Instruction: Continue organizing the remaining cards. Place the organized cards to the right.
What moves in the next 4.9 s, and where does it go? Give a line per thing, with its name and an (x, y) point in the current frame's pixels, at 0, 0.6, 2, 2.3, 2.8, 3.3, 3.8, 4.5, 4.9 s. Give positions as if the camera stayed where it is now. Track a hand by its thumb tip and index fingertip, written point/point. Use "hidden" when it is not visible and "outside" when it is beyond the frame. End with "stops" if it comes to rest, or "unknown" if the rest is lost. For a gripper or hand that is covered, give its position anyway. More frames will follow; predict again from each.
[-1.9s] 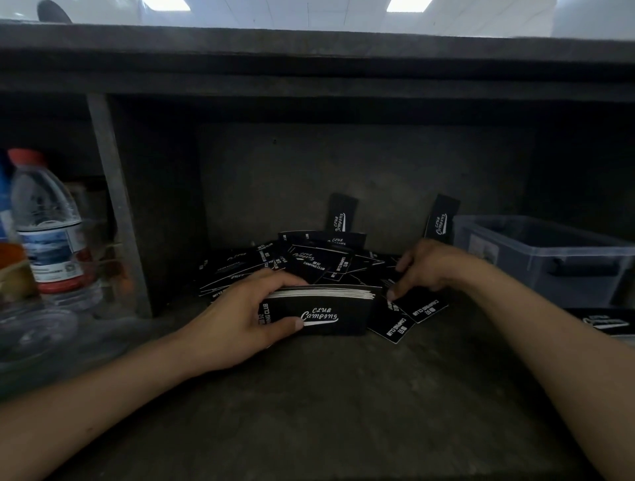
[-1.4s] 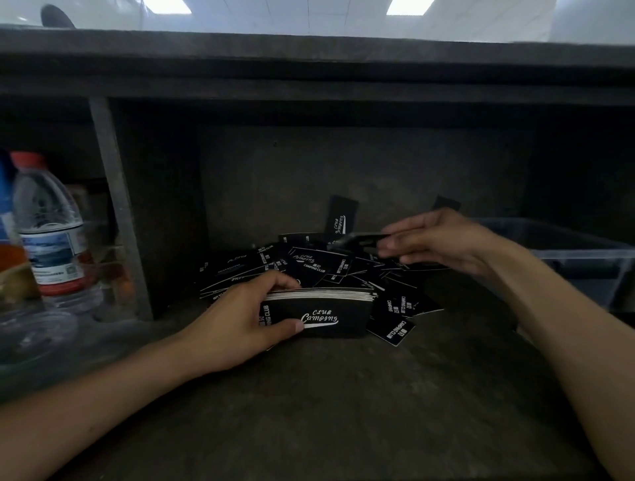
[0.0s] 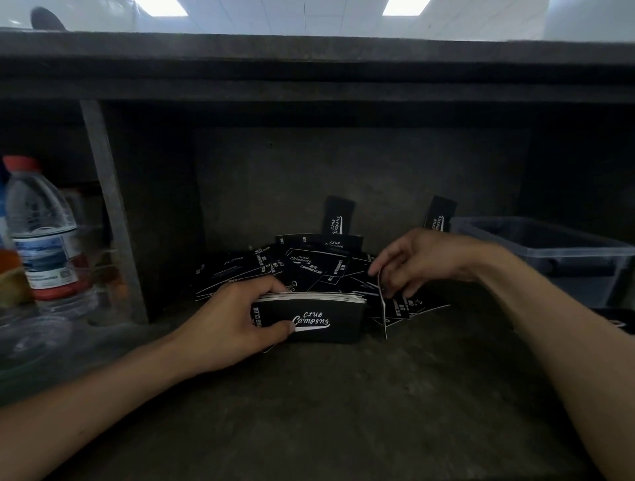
stack of black cards: (309, 317) (314, 318) (599, 308) (585, 315) stops
stack of black cards: hidden hidden hidden hidden hidden hidden hidden (269, 244) (288, 297)
left hand: (294, 326)/(295, 305) (293, 318)/(301, 271) (567, 308)/(537, 288) (527, 294)/(511, 283) (300, 328)/(276, 262) (300, 308)/(292, 259) (292, 268)/(273, 285) (264, 225)/(274, 227) (277, 321)/(288, 308)
right hand: (389, 289)/(373, 280) (320, 279)/(305, 290) outside/(629, 285) (619, 275)/(609, 261) (336, 274)/(339, 238) (348, 301)/(348, 271) (318, 317)/(315, 288) (336, 259)/(329, 242) (332, 293)/(344, 286)

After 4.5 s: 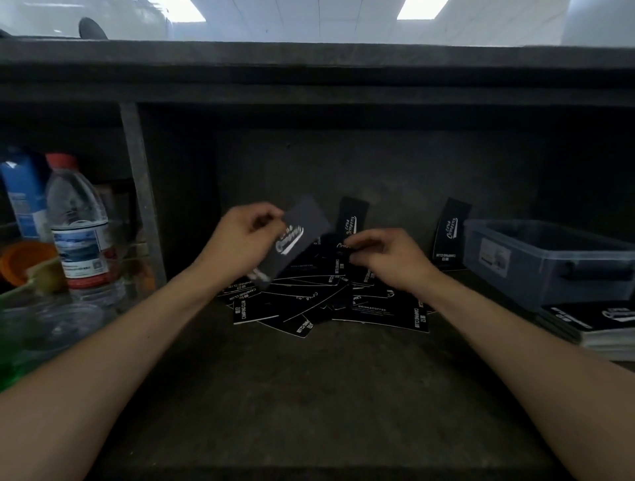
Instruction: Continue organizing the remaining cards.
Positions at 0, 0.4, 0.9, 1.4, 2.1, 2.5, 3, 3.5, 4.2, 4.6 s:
stack of black cards: (289, 241) (305, 293) (296, 291) (293, 295) (296, 287) (291, 290) (297, 261) (268, 247) (271, 270) (282, 261)
black card with white logo: hidden hidden (371, 261) (346, 285) hidden hidden hidden hidden hidden hidden
black card with white logo: hidden hidden hidden hidden (355, 271) (375, 256) (328, 272) hidden hidden hidden
black card with white logo: hidden hidden hidden hidden hidden hidden hidden hidden (346, 291) (334, 249)
left hand: (284, 223)/(293, 225) (294, 315)/(305, 303) (287, 304)/(296, 294) (297, 319)/(312, 293) (284, 303)/(297, 290) (277, 300)/(299, 292) (296, 260)/(313, 257) (263, 262)/(276, 252) (268, 260)/(286, 267) (314, 264)/(306, 265)
right hand: (352, 257)/(345, 241) (347, 290)/(358, 284) (378, 254)/(368, 253) (346, 271)/(346, 268) (351, 281)/(363, 272) (377, 268)/(378, 211) (341, 248)/(357, 242) (336, 289)/(339, 274) (337, 301)/(337, 269) (345, 258)/(341, 246)

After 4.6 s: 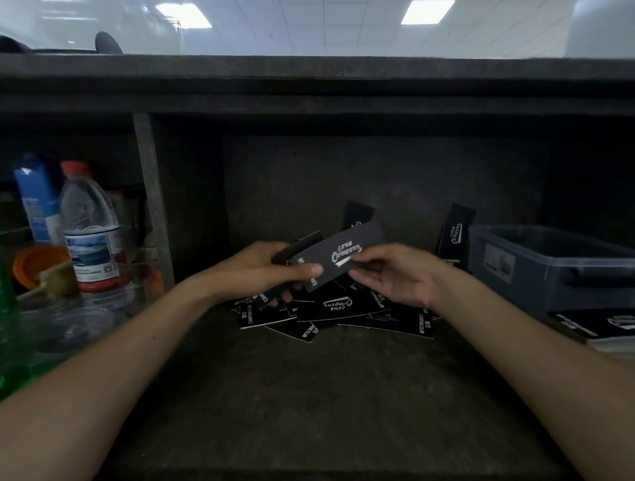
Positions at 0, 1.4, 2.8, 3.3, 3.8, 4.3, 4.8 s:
stack of black cards: (288, 266) (289, 281) (307, 313) (314, 319) (317, 320) stops
left hand: (319, 269)/(312, 270) (285, 274)/(294, 276) (285, 323)/(293, 287) (289, 316)/(312, 312) (297, 320)/(322, 282) (300, 321)/(318, 310) (302, 320)/(306, 316)
right hand: (350, 263)/(346, 251) (371, 353)/(342, 319) (386, 237)/(386, 213) (351, 270)/(357, 268) (381, 286)/(371, 275) (364, 280)/(373, 278) (383, 256)/(386, 252)

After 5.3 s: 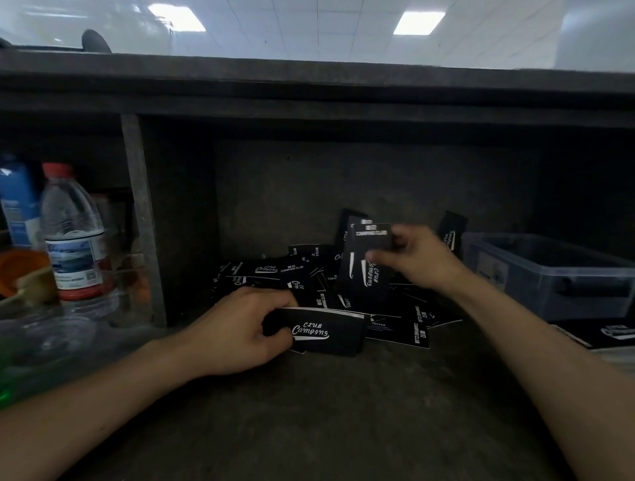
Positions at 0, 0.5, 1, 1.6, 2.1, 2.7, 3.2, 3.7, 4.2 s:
stack of black cards: (314, 331) (319, 329) (322, 330) (321, 330) (320, 328) (324, 326) stops
black card with white logo: (367, 265) (355, 289) hidden hidden hidden hidden hidden hidden hidden
left hand: (294, 332)/(298, 326) (296, 343)/(302, 302) (303, 328)/(316, 306) (301, 337)/(299, 296) (299, 329)/(304, 311) (301, 329)/(315, 301) (305, 329)/(314, 289) (305, 333)/(311, 310) (305, 335)/(308, 314)
right hand: (369, 257)/(366, 243) (379, 289)/(355, 271) (340, 310)/(369, 305) (366, 305)/(352, 302) (377, 319)/(373, 291) (369, 272)/(364, 253) (370, 262)/(373, 264) (369, 316)/(344, 289) (376, 302)/(378, 271)

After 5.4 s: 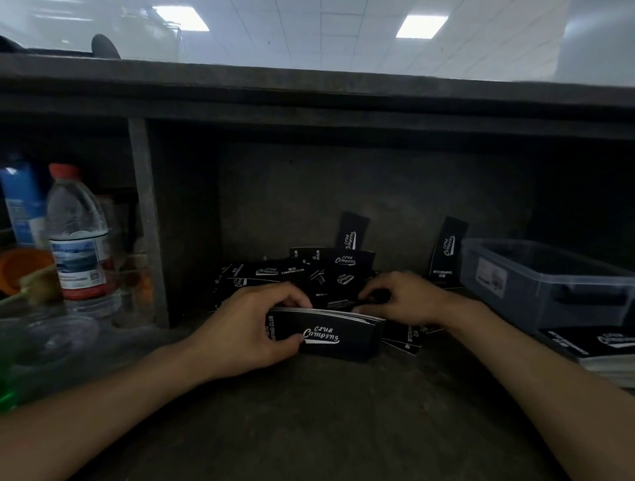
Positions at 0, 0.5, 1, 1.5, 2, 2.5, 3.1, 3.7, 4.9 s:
left hand: (304, 340)/(313, 308) (305, 340)/(311, 309) (305, 340)/(310, 311) (303, 337)/(318, 299) (308, 340)/(312, 307) (311, 339)/(315, 308) (307, 339)/(311, 307) (303, 334)/(315, 299) (307, 342)/(315, 293)
right hand: (354, 315)/(357, 303) (351, 297)/(344, 280) (390, 244)/(382, 229) (390, 292)/(364, 274) (389, 279)/(383, 269) (375, 330)/(361, 304) (373, 260)/(369, 241) (375, 337)/(363, 296) (386, 286)/(371, 283)

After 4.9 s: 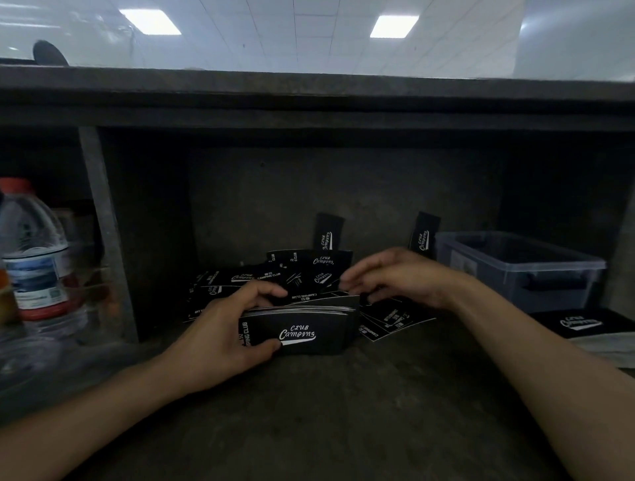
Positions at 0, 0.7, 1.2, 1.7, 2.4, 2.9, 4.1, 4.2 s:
black card with white logo: hidden hidden hidden hidden hidden hidden (317, 305) (325, 279)
left hand: (280, 346)/(286, 297) (283, 340)/(297, 299) (283, 340)/(289, 309) (285, 343)/(294, 298) (285, 342)/(291, 309) (286, 342)/(283, 288) (285, 351)/(282, 270) (286, 353)/(278, 261)
right hand: (360, 285)/(344, 283) (393, 277)/(395, 248) (390, 241)/(400, 224) (356, 274)/(351, 282) (394, 234)/(400, 219) (364, 319)/(354, 305) (353, 297)/(348, 280) (359, 275)/(357, 259)

